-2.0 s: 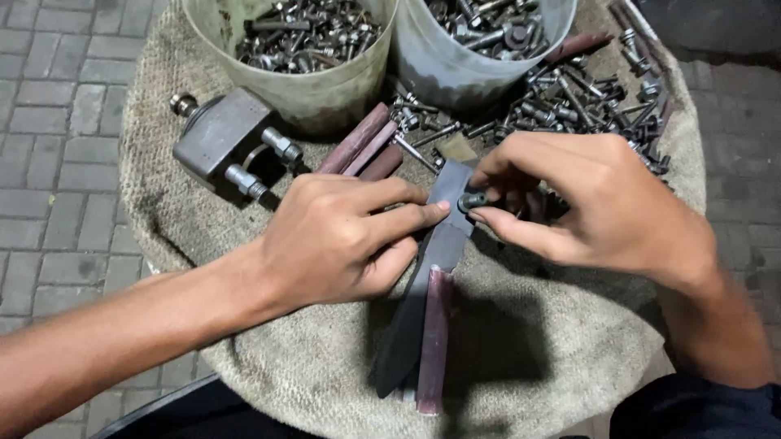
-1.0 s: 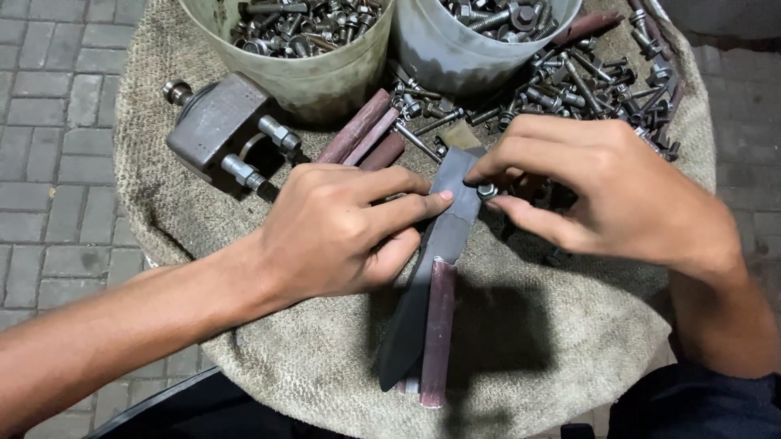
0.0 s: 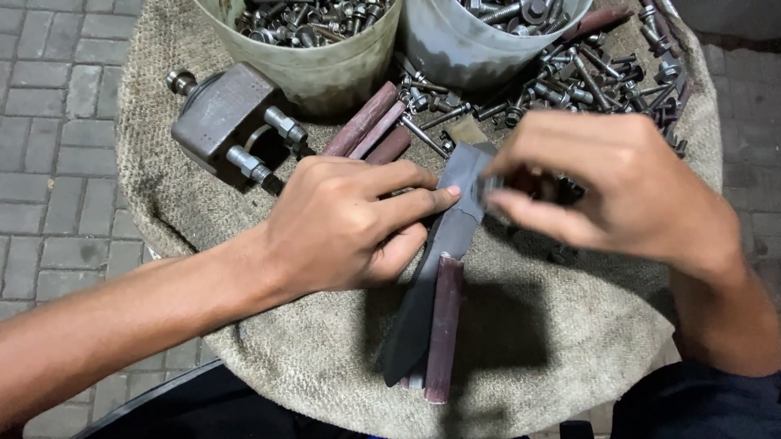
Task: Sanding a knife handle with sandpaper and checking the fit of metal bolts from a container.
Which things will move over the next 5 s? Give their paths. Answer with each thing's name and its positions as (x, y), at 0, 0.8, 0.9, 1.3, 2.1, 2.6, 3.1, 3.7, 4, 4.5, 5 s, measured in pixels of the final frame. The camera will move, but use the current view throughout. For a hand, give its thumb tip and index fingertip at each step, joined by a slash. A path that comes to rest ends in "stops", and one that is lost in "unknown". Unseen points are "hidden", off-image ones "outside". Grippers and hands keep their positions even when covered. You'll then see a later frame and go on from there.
dark metal flange bolt: (491, 187) (495, 175) (497, 167) (493, 189) (488, 186) (483, 196) (485, 197) (481, 201) (492, 175) (486, 190) (482, 212)
right hand: (489, 205)/(496, 188) (496, 184)/(495, 173) (498, 175)/(494, 164) (495, 198)/(493, 188) (483, 203)/(499, 184) (480, 205)/(496, 184) (493, 211)/(487, 186) (483, 214)/(484, 201) (494, 186)/(495, 171) (487, 202)/(488, 189) (484, 227)/(483, 204)

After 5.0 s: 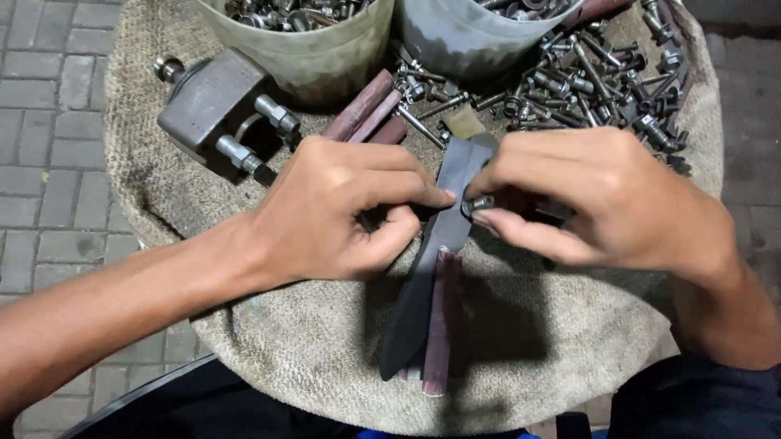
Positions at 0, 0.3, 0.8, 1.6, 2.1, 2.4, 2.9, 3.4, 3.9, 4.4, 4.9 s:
dark metal flange bolt: (478, 204) (489, 184) (485, 176) (478, 196) (469, 187) (474, 169) (471, 170) (464, 180) (465, 179) (462, 183) (466, 190)
small gray sandpaper piece: (463, 177) (468, 199) (467, 195) (461, 203) stops
left hand: (402, 204)/(445, 203) (406, 212)/(451, 218) (440, 251)/(451, 220) (440, 253)/(438, 218) (443, 260)/(434, 216) (437, 237)/(429, 217) (444, 258)/(432, 228) (435, 245)/(439, 227) (435, 233)/(436, 224) (432, 233)/(434, 225) (431, 227)/(434, 225)
right hand: (480, 219)/(479, 196) (488, 197)/(498, 173) (489, 188)/(495, 166) (480, 208)/(481, 184) (470, 199)/(468, 175) (470, 177)/(470, 160) (467, 178)/(472, 167) (463, 187)/(464, 170) (461, 185)/(461, 166) (462, 191)/(458, 176) (466, 194)/(460, 183)

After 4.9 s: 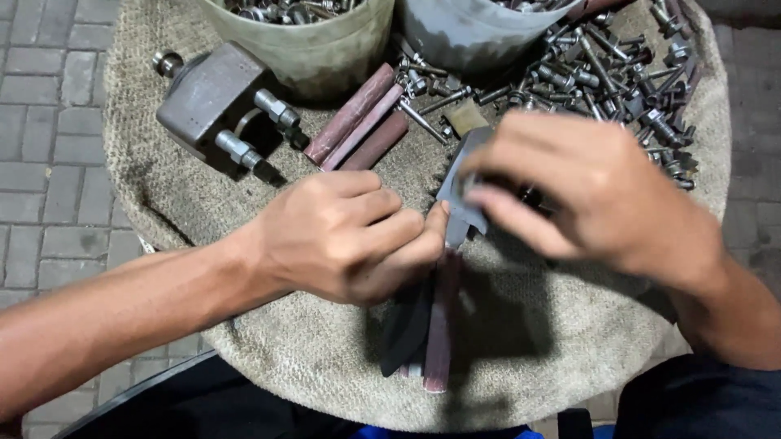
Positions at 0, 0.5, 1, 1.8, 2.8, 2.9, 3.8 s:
dark metal flange bolt: (469, 187) (470, 196) (464, 201) (467, 175) (474, 182) (470, 182) (472, 151)
right hand: (469, 191)/(463, 179) (471, 205)/(468, 186) (466, 208)/(465, 190) (463, 185)/(458, 167) (483, 195)/(476, 168) (484, 191)/(473, 168) (468, 161)/(479, 143)

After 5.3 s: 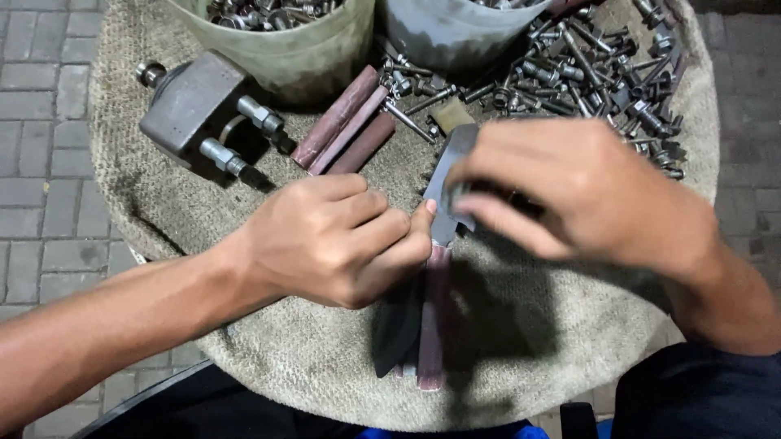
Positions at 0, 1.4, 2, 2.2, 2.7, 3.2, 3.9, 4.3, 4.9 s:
dark metal flange bolt: (455, 195) (480, 153) (501, 128) (500, 140) (540, 144) (552, 146) (539, 164) (527, 169) (493, 147)
small gray sandpaper piece: (445, 189) (463, 184) (465, 191) (455, 193) stops
left hand: (429, 228)/(414, 226) (440, 222)/(415, 229) (445, 230)/(415, 229) (437, 232)/(421, 224) (428, 226)/(414, 227) (417, 225)/(427, 214) (418, 229)/(426, 213) (413, 229)/(425, 215) (418, 224)/(425, 208)
right hand: (455, 205)/(458, 190) (475, 156)/(489, 146) (490, 130)/(503, 118) (486, 149)/(494, 120) (549, 156)/(550, 121) (551, 148)/(540, 137) (537, 163)/(528, 152) (536, 165)/(531, 152) (505, 160)/(496, 120)

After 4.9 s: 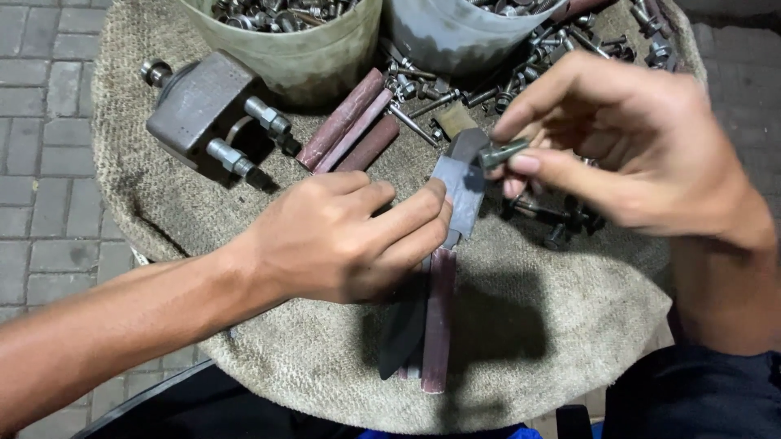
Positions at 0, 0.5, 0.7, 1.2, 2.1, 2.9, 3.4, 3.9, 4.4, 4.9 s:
dark metal flange bolt: (502, 154) (470, 177) (465, 183) (467, 185) (459, 170) (464, 169) (463, 188) (466, 203) (460, 216) (459, 216)
left hand: (427, 228)/(433, 213) (429, 228)/(435, 215) (429, 227)/(433, 215) (426, 230)/(436, 214) (425, 225)/(429, 213) (425, 227)/(413, 231) (429, 234)/(422, 230) (430, 236)/(422, 232) (435, 248)/(429, 225) (431, 225)/(411, 238)
right hand: (513, 167)/(504, 127) (481, 191)/(491, 177) (474, 191)/(490, 179) (470, 197)/(484, 185) (466, 180)/(465, 162) (459, 186)/(467, 163) (464, 202)/(462, 185) (470, 217)/(464, 195) (469, 228)/(457, 214) (466, 235)/(452, 211)

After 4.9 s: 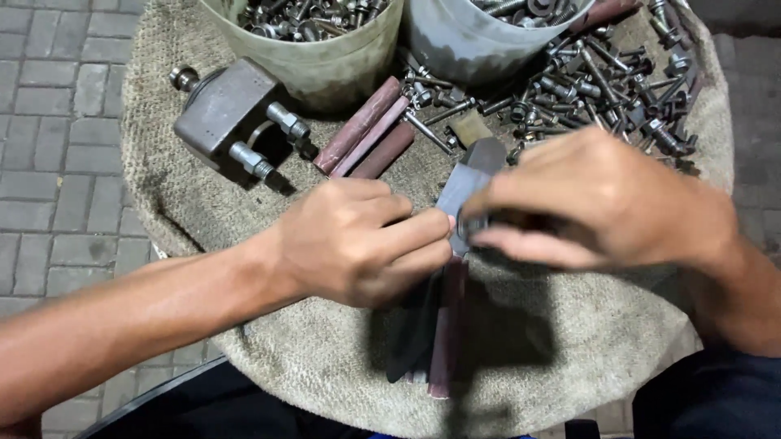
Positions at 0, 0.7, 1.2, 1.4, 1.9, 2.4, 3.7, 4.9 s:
dark metal flange bolt: (472, 226) (490, 187) (486, 209) (482, 208) (486, 185) (484, 179) (478, 216) (480, 204)
left hand: (444, 234)/(423, 245) (436, 202)/(470, 203) (451, 204)/(435, 212) (447, 196)/(429, 215) (440, 185)/(433, 211) (439, 183)/(436, 213) (447, 190)/(429, 218) (437, 189)/(429, 215)
right hand: (479, 245)/(466, 220) (495, 201)/(487, 168) (488, 223)/(483, 194) (483, 221)/(481, 195) (485, 196)/(491, 174) (485, 191)/(485, 169) (481, 231)/(485, 213) (488, 216)/(478, 196)

